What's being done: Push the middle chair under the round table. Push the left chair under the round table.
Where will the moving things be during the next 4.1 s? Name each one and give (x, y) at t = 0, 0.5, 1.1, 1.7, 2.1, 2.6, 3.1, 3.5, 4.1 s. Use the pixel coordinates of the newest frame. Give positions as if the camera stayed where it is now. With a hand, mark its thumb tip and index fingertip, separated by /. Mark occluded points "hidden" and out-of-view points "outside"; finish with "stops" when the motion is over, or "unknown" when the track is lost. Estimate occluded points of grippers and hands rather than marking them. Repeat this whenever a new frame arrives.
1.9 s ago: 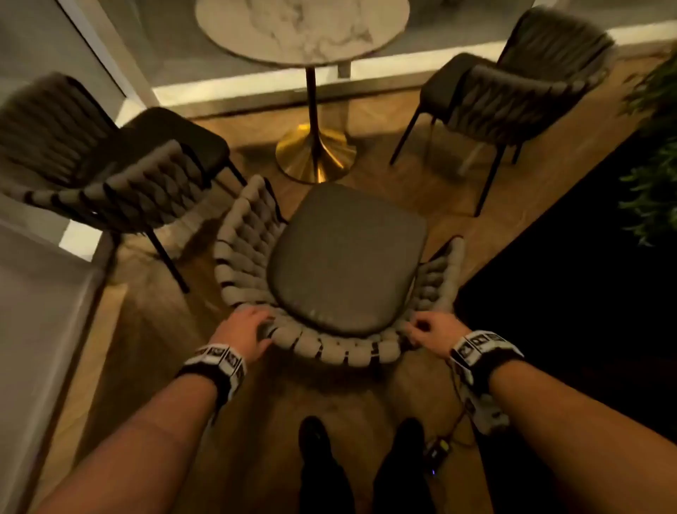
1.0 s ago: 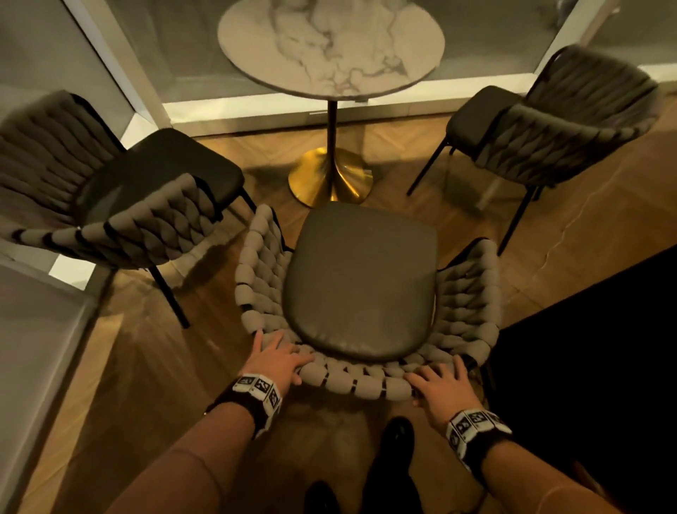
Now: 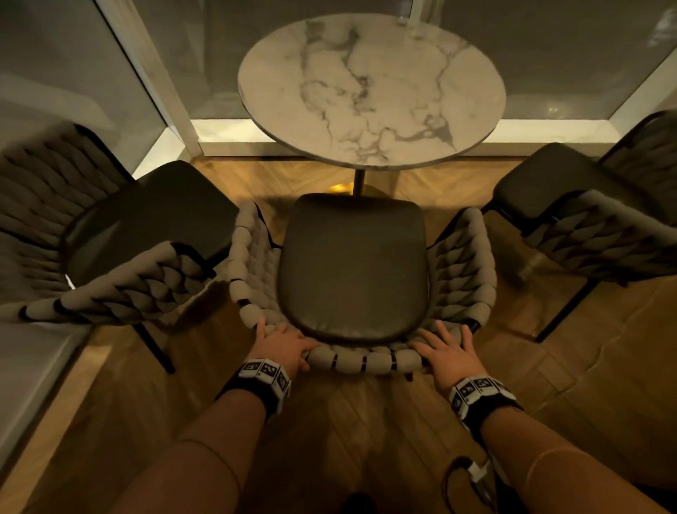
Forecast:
grey woven-back chair: (355, 278) (356, 268) (366, 250) (366, 250) (366, 250) (366, 250) (366, 250) (366, 250) (365, 286)
grey woven-back chair: (122, 233) (122, 233) (122, 233) (112, 234) (117, 226) (160, 177) (187, 145) (179, 131) (179, 124)
left hand: (306, 360)/(321, 336) (313, 343)/(324, 322) (230, 379)/(239, 364) (99, 293)/(91, 278) (92, 273)/(96, 260) (94, 215)/(106, 199) (112, 176)/(132, 163) (119, 175)/(129, 155) (168, 173)/(176, 167)
right hand: (425, 362)/(407, 335) (426, 345)/(407, 318) (370, 332)/(365, 340) (135, 259)/(139, 245) (142, 256)/(154, 241) (141, 213)/(155, 204) (175, 180)/(174, 170) (177, 165)/(185, 146) (235, 226)/(252, 230)

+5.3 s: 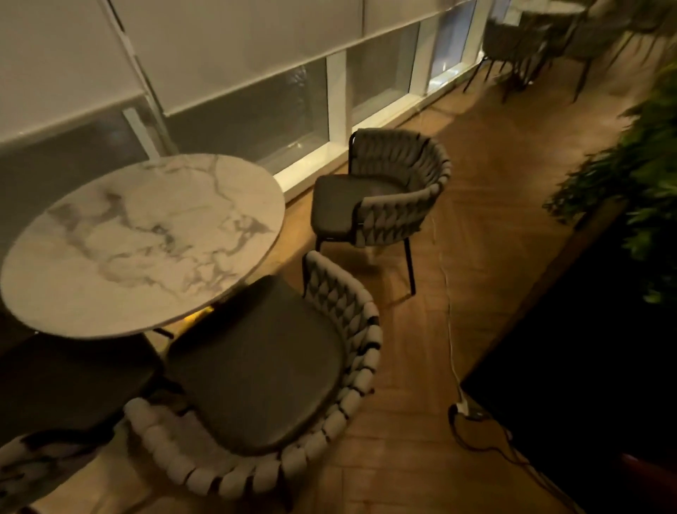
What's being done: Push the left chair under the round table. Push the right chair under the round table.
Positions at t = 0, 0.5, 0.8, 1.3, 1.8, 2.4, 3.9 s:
grey woven-back chair: (376, 201) (376, 201) (376, 201) (376, 201) (378, 189) (345, 193) (301, 177)

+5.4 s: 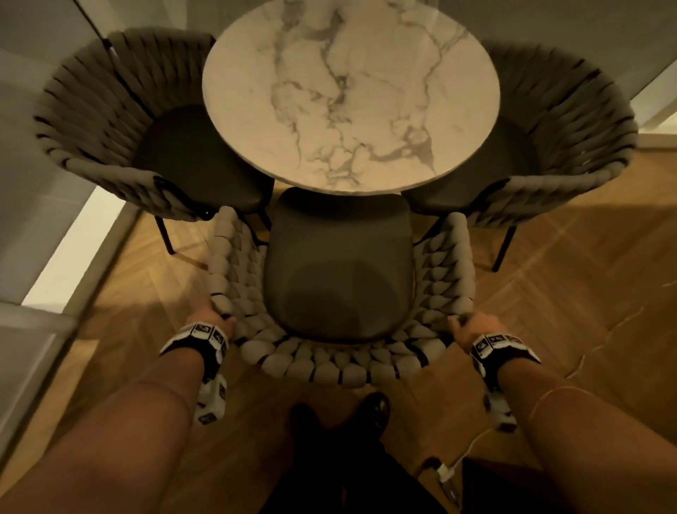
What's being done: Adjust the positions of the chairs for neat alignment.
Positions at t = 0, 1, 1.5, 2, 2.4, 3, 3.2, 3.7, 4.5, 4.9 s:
grey woven-back chair: (341, 286) (318, 244) (318, 244) (318, 244) (305, 250) (288, 240) (281, 230) (286, 231) (376, 230) (382, 226)
grey woven-back chair: (164, 143) (147, 131) (158, 130) (156, 111) (160, 109) (158, 106) (154, 103) (304, 112) stops
left hand: (237, 317)/(219, 308) (96, 177)/(92, 155) (97, 178)/(111, 164) (139, 170)/(152, 144) (149, 173)/(164, 158) (151, 167)/(168, 159) (160, 169)/(176, 159) (277, 205)/(294, 211) (475, 261)/(448, 215) (474, 256)/(452, 211)
right hand: (446, 318)/(465, 339) (160, 180)/(170, 175) (141, 174)/(154, 170) (188, 220)/(230, 230) (200, 252)/(222, 253) (188, 237)/(217, 242) (189, 223)/(217, 239) (384, 226)/(379, 233) (516, 191)/(518, 174) (509, 194)/(506, 181)

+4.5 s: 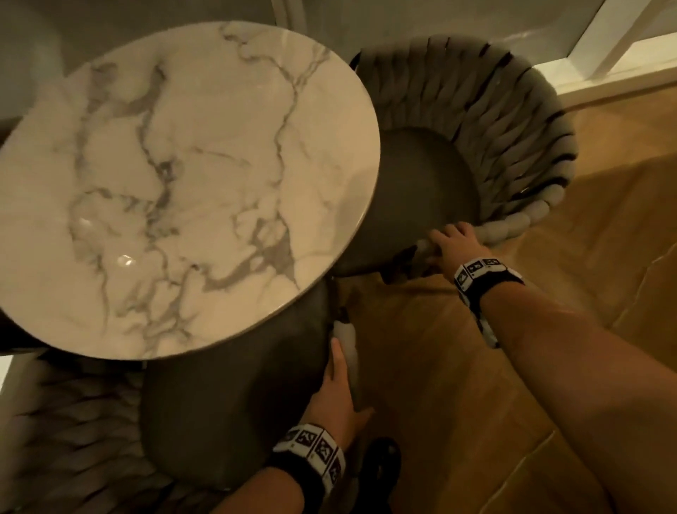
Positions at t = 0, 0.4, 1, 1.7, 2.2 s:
grey woven-back chair: (217, 413) (223, 407) (215, 409) (191, 461) (146, 484)
grey woven-back chair: (444, 175) (442, 173) (440, 173) (440, 188) (440, 188)
left hand: (380, 405)/(334, 336) (376, 399)/(336, 331) (370, 387)/(336, 326) (40, 468)/(30, 451) outside
right hand: (429, 259)/(429, 232) (421, 267)/(416, 246) (416, 268)/(416, 244) (336, 411)/(362, 402) outside/(361, 503)

